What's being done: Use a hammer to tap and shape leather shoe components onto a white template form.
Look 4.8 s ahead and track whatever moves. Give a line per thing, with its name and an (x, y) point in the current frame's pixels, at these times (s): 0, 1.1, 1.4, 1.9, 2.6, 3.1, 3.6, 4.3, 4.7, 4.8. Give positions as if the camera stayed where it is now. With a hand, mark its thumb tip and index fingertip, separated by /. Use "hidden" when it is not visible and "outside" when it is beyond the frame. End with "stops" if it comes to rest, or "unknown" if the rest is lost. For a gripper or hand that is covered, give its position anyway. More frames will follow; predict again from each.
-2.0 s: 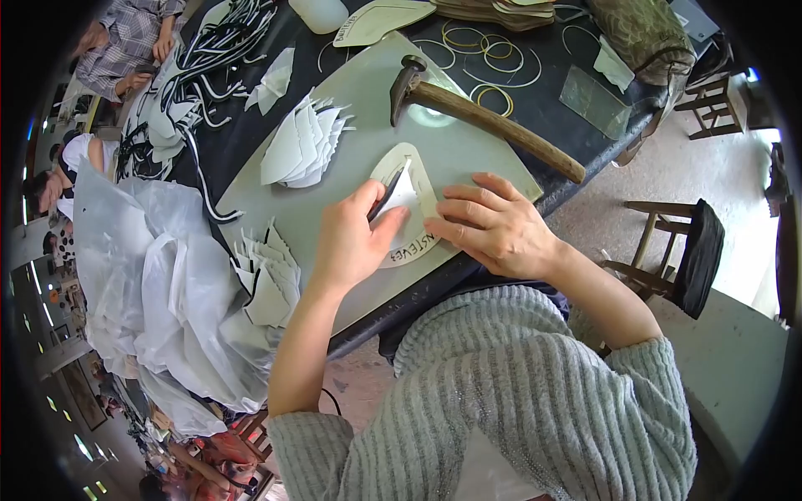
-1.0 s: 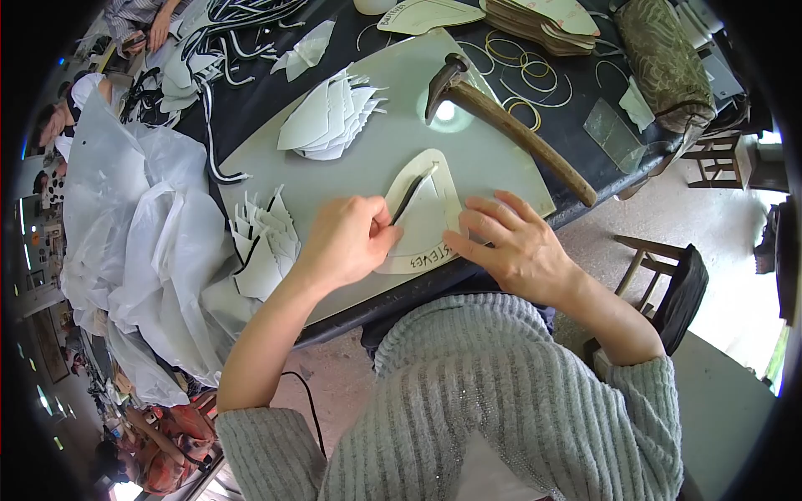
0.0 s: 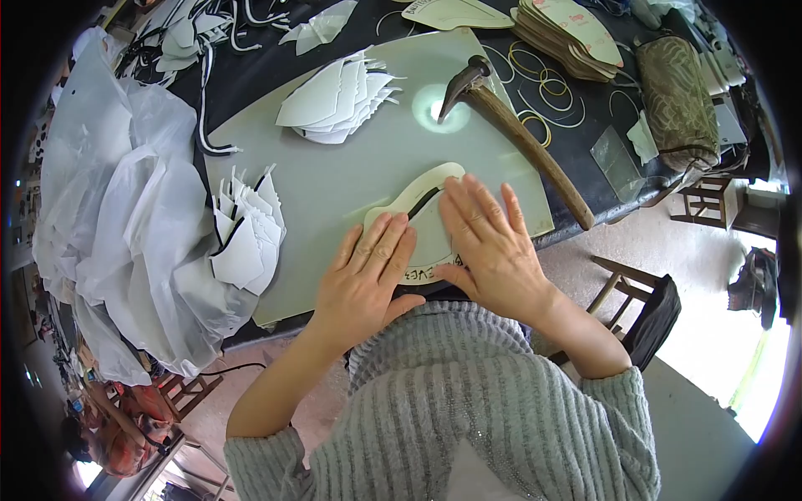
wooden-handled hammer: (510, 127) (510, 127) (510, 127) (526, 115) (511, 213) (520, 203) (510, 212) (514, 228) (505, 218) (502, 216)
left hand: (418, 295)/(408, 233) (424, 213)/(423, 199) (420, 227)/(432, 206) (423, 230)/(434, 208) (423, 230)/(427, 207) (423, 239)/(427, 211) (414, 234)/(415, 213) (416, 244)/(420, 221) (412, 241)/(414, 227) (413, 242)/(416, 228)
right hand: (438, 270)/(441, 199) (443, 270)/(442, 207) (470, 243)/(470, 184) (511, 129)/(519, 116) (498, 225)/(528, 216) (487, 211)/(517, 198) (484, 221)/(514, 212) (475, 230)/(506, 221) stops

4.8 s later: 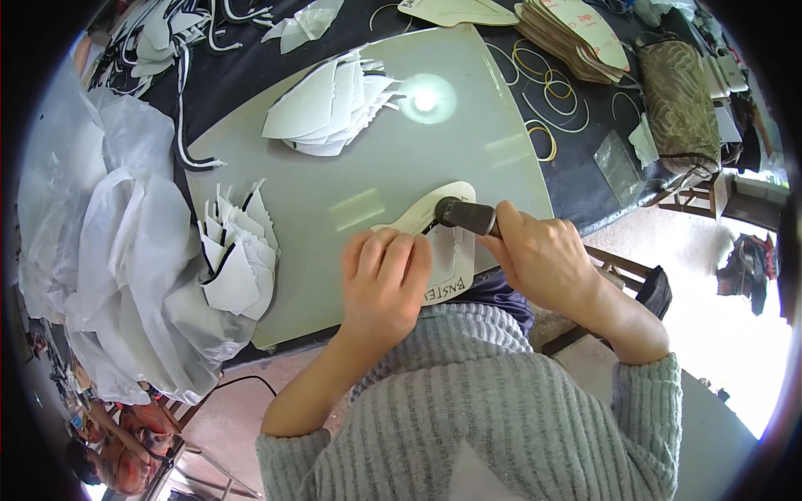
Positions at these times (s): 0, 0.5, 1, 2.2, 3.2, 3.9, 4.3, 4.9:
wooden-handled hammer: (509, 227) (515, 220) (510, 238) (496, 249) (492, 257) (495, 258) (490, 251) (480, 251)
cream lettered template: (432, 245) (432, 247) (431, 249) (433, 251) (432, 257) (436, 257) (429, 260) (427, 263)
white leather piece with black trim: (437, 252) (437, 251) (437, 257) (438, 262) (434, 272) (432, 274) (427, 273) (421, 278)
left hand: (417, 255)/(420, 241) (420, 229)/(416, 227) (415, 264)/(424, 239) (413, 270)/(419, 247) (407, 276)/(410, 258) (403, 271)/(410, 261) (391, 279)/(393, 268) (393, 279)/(394, 266)
right hand: (481, 237)/(512, 231) (488, 231)/(518, 223) (489, 249)/(521, 241) (478, 256)/(505, 246) (472, 266)/(503, 257) (462, 266)/(497, 257) (463, 265)/(496, 249) (461, 270)/(492, 250)

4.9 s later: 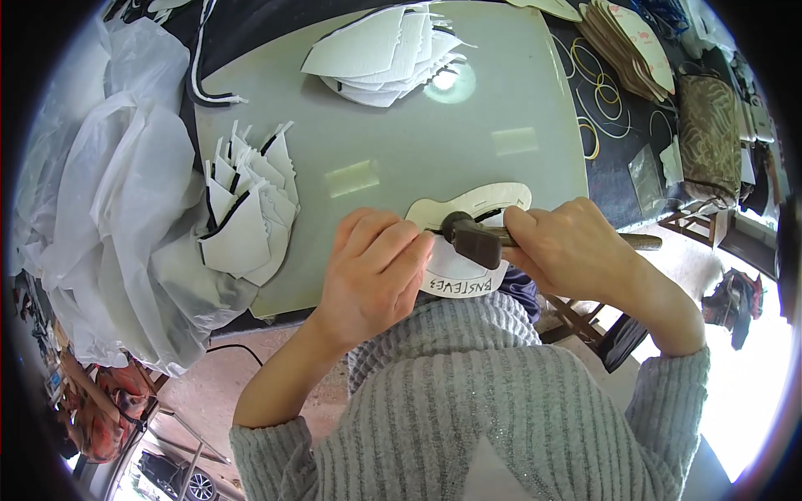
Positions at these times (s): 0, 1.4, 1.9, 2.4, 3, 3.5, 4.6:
wooden-handled hammer: (520, 237) (562, 240) (534, 234) (539, 227) (536, 229) (530, 230) (518, 250)
cream lettered template: (464, 242) (456, 237) stops
left hand: (422, 254)/(428, 240) (412, 225)/(409, 207) (404, 220)/(402, 205) (412, 219)/(410, 208) (409, 236)/(415, 230) (407, 227)/(417, 222) (395, 260)/(418, 241)
right hand: (497, 254)/(531, 238) (515, 243)/(549, 241) (500, 245)/(536, 240) (511, 230)/(542, 231) (507, 229)/(535, 224) (500, 229)/(532, 226) (489, 258)/(523, 249)

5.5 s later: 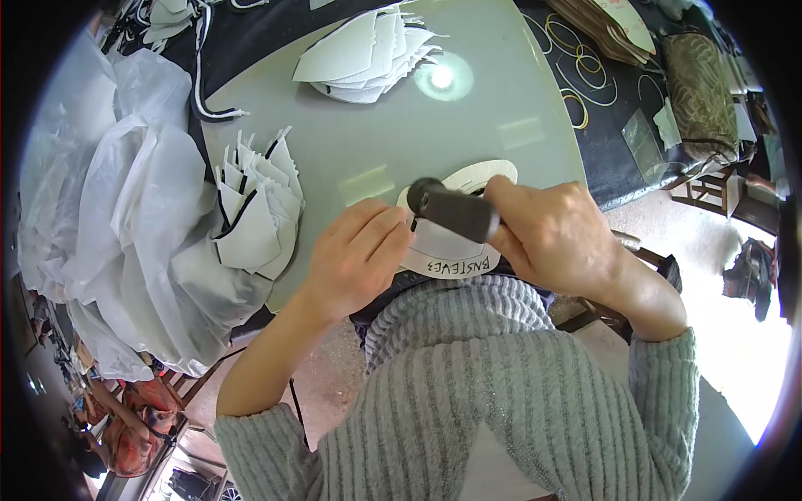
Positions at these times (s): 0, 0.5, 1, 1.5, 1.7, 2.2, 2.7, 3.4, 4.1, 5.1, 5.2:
wooden-handled hammer: (516, 224) (527, 228) (596, 226) (568, 210) (543, 199) (546, 156) (514, 151) (502, 126) (514, 152) (519, 176) (516, 181)
cream lettered template: (456, 222) (453, 225) (452, 229) (465, 211) (462, 210) (456, 205) stops
white leather piece with black trim: (450, 238) (451, 234) (454, 232) (467, 218) (463, 220) (478, 202) (426, 220) (289, 267) stops
white leather piece with black trim: (333, 53) (333, 53) (333, 53) (333, 53) (333, 53) (333, 53) (333, 53) (333, 53) (370, 121) (460, 190) (461, 189)
left hand: (400, 234)/(401, 226) (408, 217)/(397, 200) (396, 210)/(382, 190) (434, 243)/(439, 208) (444, 254)/(441, 218) (489, 211)/(454, 212) (419, 171)/(414, 201) (329, 46)/(307, 33) (387, 118)/(361, 119) (464, 213)/(450, 183) (465, 212)/(452, 182)
right hand: (473, 233)/(508, 215) (496, 229)/(528, 220) (537, 220)/(567, 216) (537, 206)/(565, 208) (518, 205)/(549, 201) (536, 136)/(527, 168) (509, 125)/(502, 161) (488, 97)/(483, 134) (499, 115)/(496, 153) (504, 145)/(496, 180) (508, 153)/(498, 190)

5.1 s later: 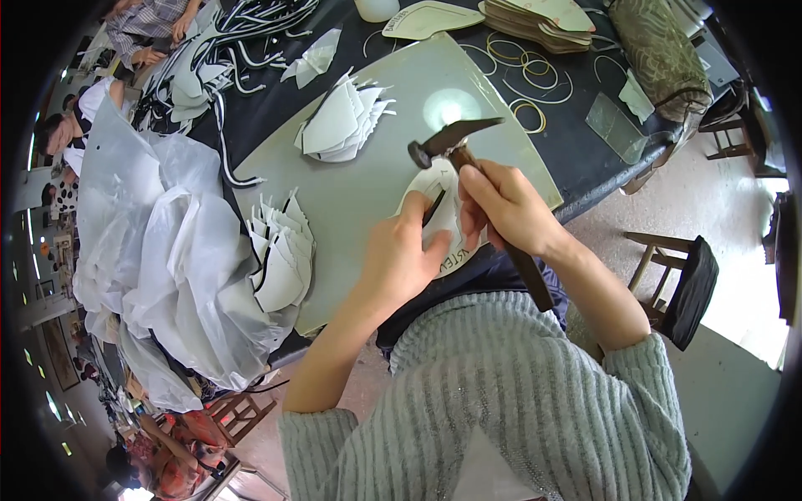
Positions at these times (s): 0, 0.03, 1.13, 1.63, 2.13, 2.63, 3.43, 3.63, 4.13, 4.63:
wooden-handled hammer: (481, 192) (478, 196) (486, 196) (482, 203) (469, 203) (463, 206) (477, 183) (474, 183) (501, 195) (509, 192)
white leather piece with black trim: (441, 215) (442, 215) (437, 223) (435, 227) (436, 229) (432, 236) (439, 216) (434, 215) (434, 228) (442, 227)
left hand: (446, 234)/(428, 211) (447, 234)/(429, 210) (427, 237)/(410, 231) (426, 241)/(405, 234) (428, 240)/(404, 231) (414, 247)/(396, 255) (454, 270)/(452, 227) (454, 272)/(459, 233) (436, 260)/(436, 240) (433, 212)/(428, 195)
right hand: (459, 168)/(464, 200) (463, 175)/(466, 208) (475, 169)/(472, 200) (468, 184)/(468, 211) (450, 198)/(461, 204) (448, 198)/(459, 204) (455, 165)/(470, 193) (450, 163)/(469, 190) (489, 207)/(514, 197) (491, 204)/(515, 192)

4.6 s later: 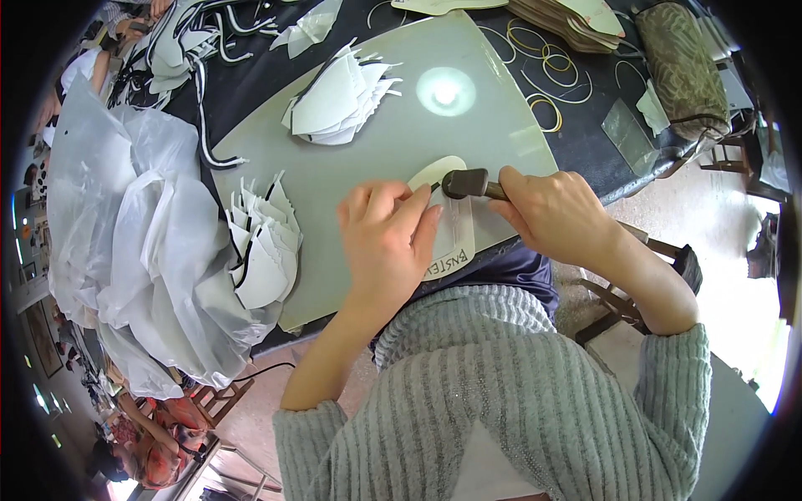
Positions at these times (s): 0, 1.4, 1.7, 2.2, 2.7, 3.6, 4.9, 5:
wooden-handled hammer: (514, 194) (508, 190) (515, 189) (506, 196) (519, 213) (515, 198) (504, 215) (505, 210)
left hand: (432, 209)/(427, 191) (427, 224)/(430, 210) (425, 223)/(428, 207) (424, 224)/(425, 209) (423, 231)/(426, 215) (419, 241)/(426, 219) (413, 246)/(418, 230) (411, 252)/(418, 236)
right hand: (495, 205)/(521, 195) (494, 204)/(519, 189) (486, 201)/(518, 187) (493, 209)/(518, 197) (483, 221)/(513, 209) (480, 214)/(511, 204) (483, 227)/(510, 215) (483, 223)/(512, 211)

